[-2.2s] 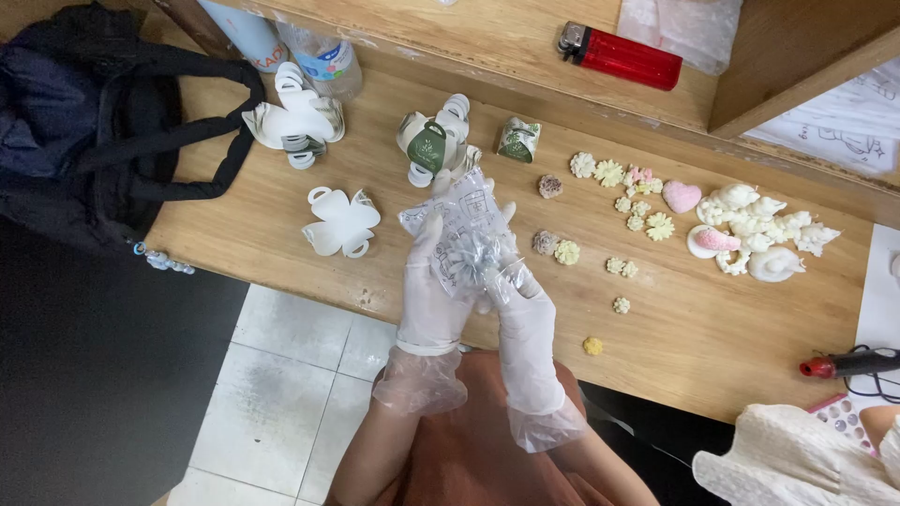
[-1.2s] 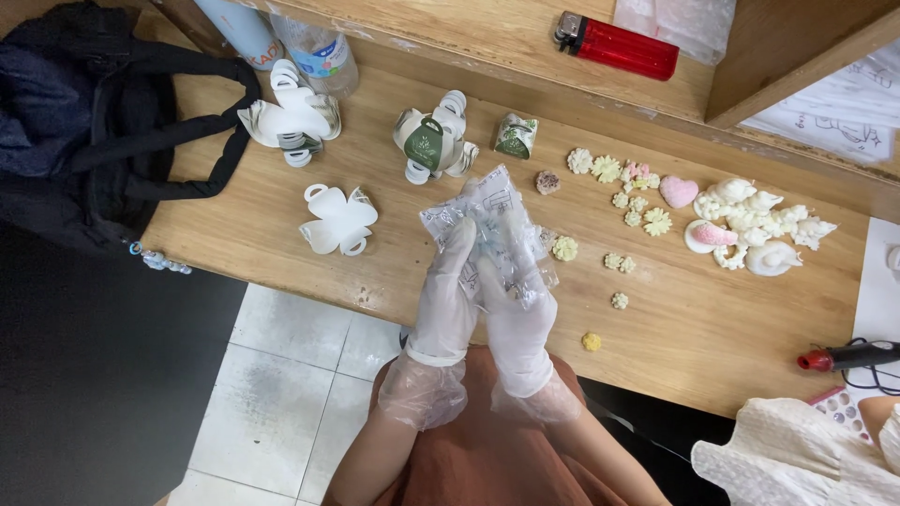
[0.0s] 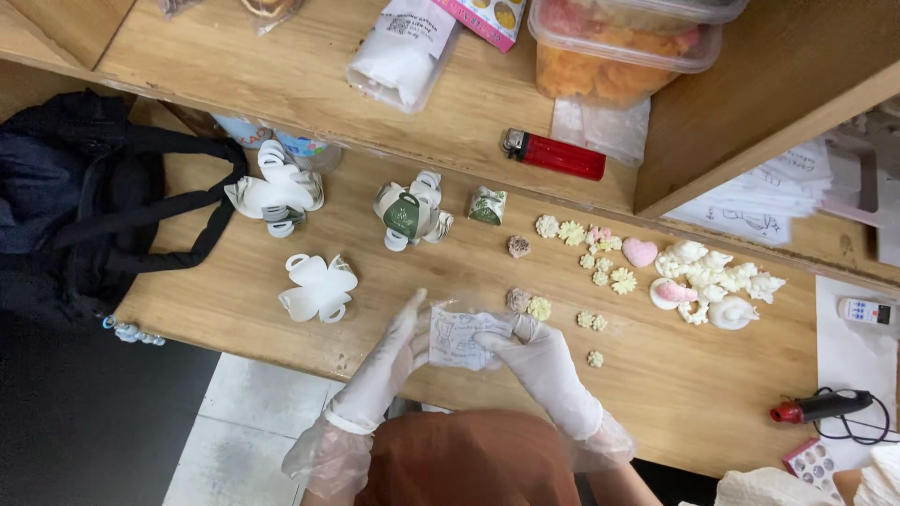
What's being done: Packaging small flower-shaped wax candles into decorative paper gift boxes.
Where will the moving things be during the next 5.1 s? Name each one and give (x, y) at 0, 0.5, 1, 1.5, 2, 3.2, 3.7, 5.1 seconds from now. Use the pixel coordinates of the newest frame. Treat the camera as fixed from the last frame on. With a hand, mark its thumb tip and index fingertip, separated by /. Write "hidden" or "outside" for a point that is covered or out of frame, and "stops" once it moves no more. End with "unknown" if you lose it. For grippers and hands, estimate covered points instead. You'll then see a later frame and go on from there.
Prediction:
printed plastic bag with blue flower candle: (465, 337) (489, 332) (493, 340) (460, 358) (431, 381) (405, 373) (401, 364) (439, 336)
green and white paper gift box: (319, 288) (319, 288) (319, 288) (319, 288) (319, 288) (319, 288) (319, 288) (426, 344)
left hand: (401, 315)/(421, 290) (473, 298)/(488, 283) (464, 298)/(488, 259) (398, 296)/(445, 304) (418, 334)/(431, 296) (376, 381)/(402, 402) (384, 386)/(383, 395) (393, 345)/(392, 339)
right hand: (483, 338)/(481, 322) (511, 313)/(499, 304) (539, 295)/(530, 275) (520, 331)/(509, 319) (498, 362)/(480, 351) (427, 358)/(425, 355) (429, 353)/(417, 357) (464, 329)/(454, 327)

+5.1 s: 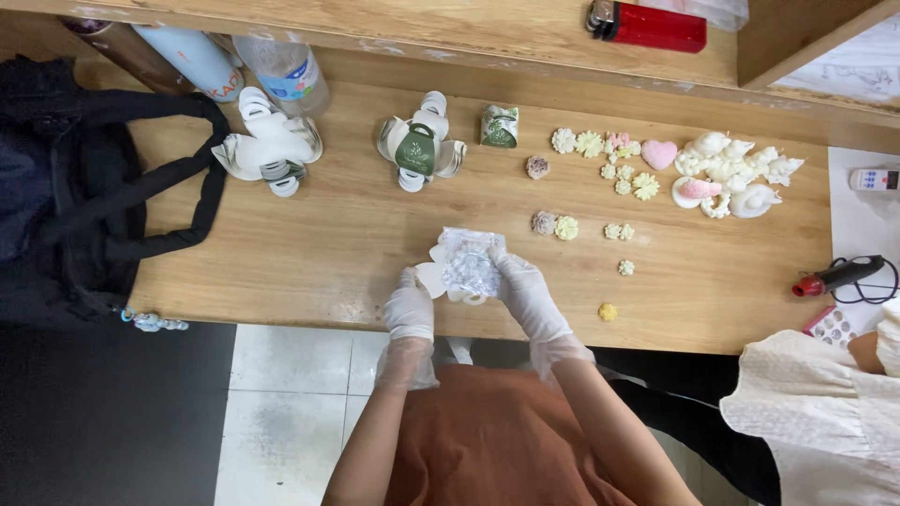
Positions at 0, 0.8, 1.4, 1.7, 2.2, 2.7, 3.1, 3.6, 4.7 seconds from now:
printed plastic bag with blue flower candle: (470, 263) (467, 261) (480, 250) (479, 255) (475, 256) (478, 247) (481, 240) (486, 243) (492, 250)
green and white paper gift box: (450, 273) (467, 252) (476, 245) (481, 250) (480, 251) (480, 229) (484, 236) (491, 240) (500, 238)
left hand: (416, 278)/(412, 272) (446, 284)/(443, 276) (441, 279)/(438, 266) (445, 261)/(415, 248) (458, 257)/(434, 240) (473, 246)/(455, 214) (461, 249)/(419, 229) (470, 226)/(452, 207) (494, 257)/(474, 228)
right hand: (497, 252)/(483, 252) (482, 252)/(476, 254) (502, 248)/(517, 228) (497, 243)/(515, 223) (488, 249)/(514, 227) (489, 250)/(499, 219) (514, 238)/(527, 227) (508, 283)/(509, 289) (504, 261)/(518, 240)

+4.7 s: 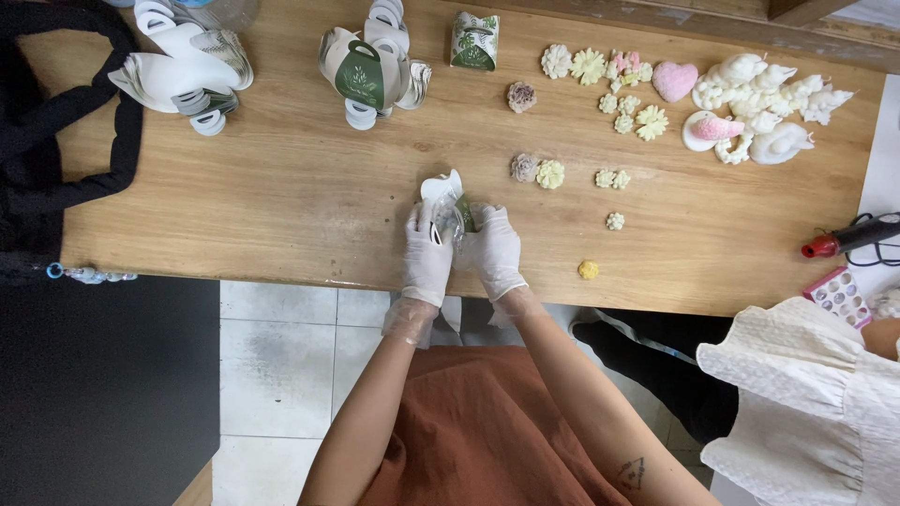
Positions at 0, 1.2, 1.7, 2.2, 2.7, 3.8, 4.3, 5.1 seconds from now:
green and white paper gift box: (449, 211) (432, 216) (441, 221) (445, 226) (445, 236) (430, 251) (422, 238) (426, 229)
left hand: (448, 228)/(425, 196) (418, 249)/(381, 216) (436, 231)/(419, 190) (443, 230)/(440, 209) (445, 233)/(442, 222) (413, 280)/(411, 277) (386, 241)/(392, 233) (413, 232)/(410, 223)
right hand: (460, 233)/(476, 210) (458, 211)/(455, 197) (459, 215)/(456, 199) (458, 221)/(457, 201) (455, 240)/(450, 216) (447, 228)/(426, 217) (439, 245)/(423, 213) (426, 242)/(439, 207)

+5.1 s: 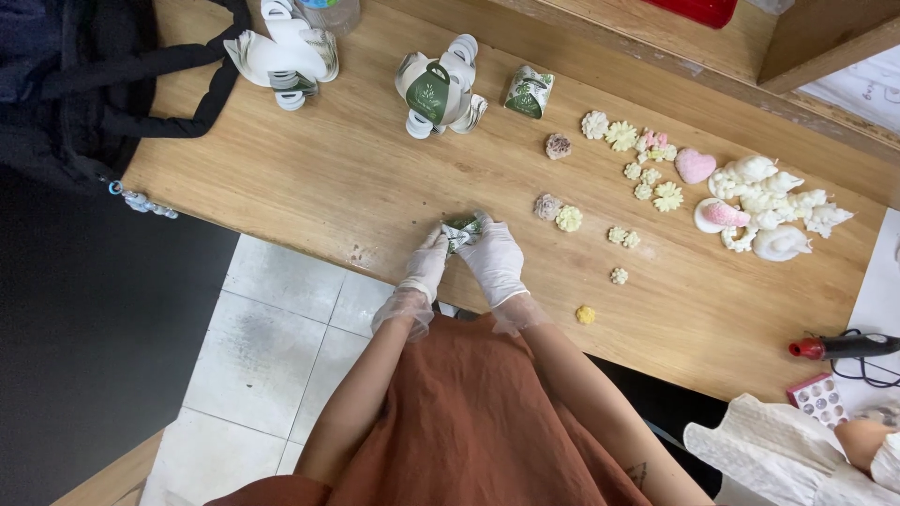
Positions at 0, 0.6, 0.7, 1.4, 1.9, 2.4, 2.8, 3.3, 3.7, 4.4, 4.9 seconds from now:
green and white paper gift box: (460, 232) (461, 232) (463, 233) (463, 229) (463, 228) (467, 226) (468, 228) (454, 227) (465, 201) (521, 112) (517, 103)
left hand: (446, 234)/(443, 226) (450, 222)/(445, 222) (451, 223)/(446, 225) (470, 242)/(441, 213) (475, 243)/(440, 212) (466, 227)/(459, 221) (469, 226)/(464, 222) (426, 226)/(416, 224) (428, 255)/(419, 252) (424, 251)/(417, 251) (402, 253)/(398, 252)
right hand: (461, 242)/(479, 213) (474, 238)/(476, 215) (480, 229)/(477, 215) (478, 228)/(485, 213) (480, 228)/(487, 212) (482, 221)/(486, 216) (474, 225)/(482, 221) (471, 227)/(474, 208) (474, 193)/(478, 191) (525, 100)/(533, 101) (486, 61)/(504, 29)

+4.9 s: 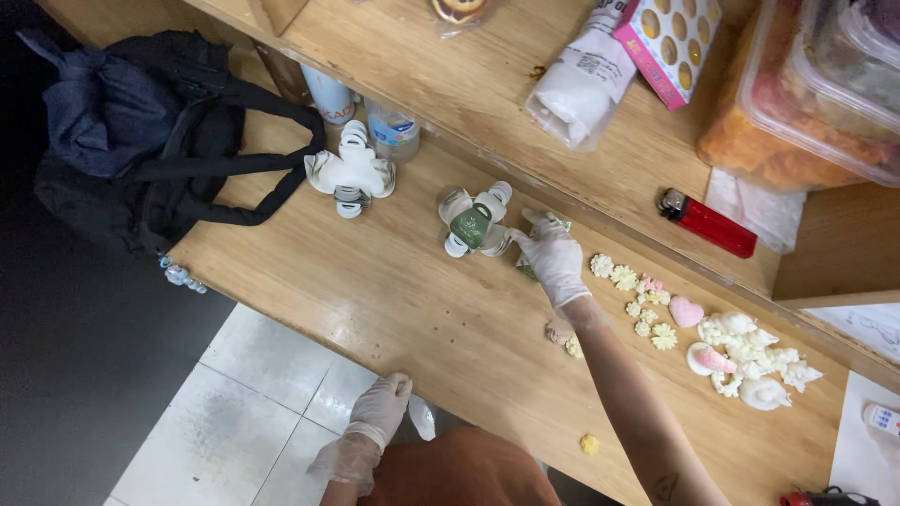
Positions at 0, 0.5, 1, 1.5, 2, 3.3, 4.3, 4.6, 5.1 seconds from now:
green and white paper gift box: (470, 225) (462, 230) (402, 278) (373, 315) (385, 305) stops
empty printed plastic bag: hidden hidden hidden hidden hidden outside (524, 360) (496, 353) (588, 432)
left hand: (409, 382)/(404, 380) (391, 371)/(390, 371) (384, 373)/(381, 372) (386, 406)/(379, 399) (447, 404)/(441, 328) outside (514, 370)/(522, 346) (490, 364)/(504, 330) (598, 464)/(654, 454)
right hand: (511, 233)/(527, 212) (468, 222)/(483, 217) (405, 321)/(402, 316) (360, 370)/(366, 338) (558, 397)/(549, 370) outside (581, 396)/(574, 406) (563, 398)/(603, 362) (615, 416)/(640, 406)

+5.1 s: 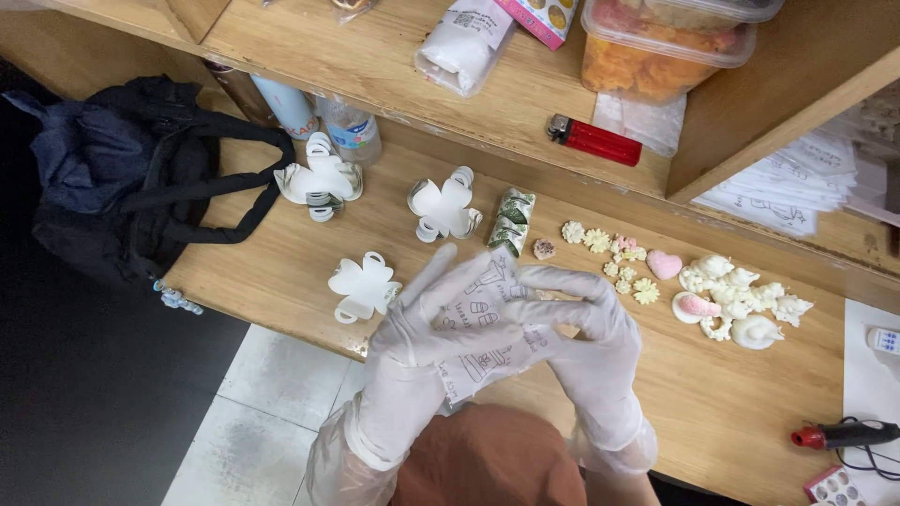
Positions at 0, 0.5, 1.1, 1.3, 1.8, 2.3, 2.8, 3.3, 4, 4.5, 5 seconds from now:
empty printed plastic bag: (481, 326) (519, 317) (502, 298) (504, 304) (518, 297) (507, 294) (493, 299) (479, 310) (466, 333) (454, 335) (438, 331)
left hand: (492, 351)/(515, 321) (506, 309)/(525, 295) (507, 321)/(517, 301) (498, 314)/(510, 296) (479, 293)/(462, 251) (500, 320)/(479, 276) (491, 312)/(487, 284) (465, 307)/(455, 270) (427, 307)/(456, 300) (434, 306)/(459, 310) (409, 305)/(442, 303)
right hand: (516, 318)/(526, 299) (563, 328)/(572, 320) (533, 316)/(541, 292) (559, 305)/(560, 297) (564, 308)/(565, 292) (516, 333)/(514, 311) (504, 356)/(484, 331) (503, 327)/(509, 303) (494, 336)/(498, 323) (542, 329)/(557, 309) (547, 324)/(564, 304)

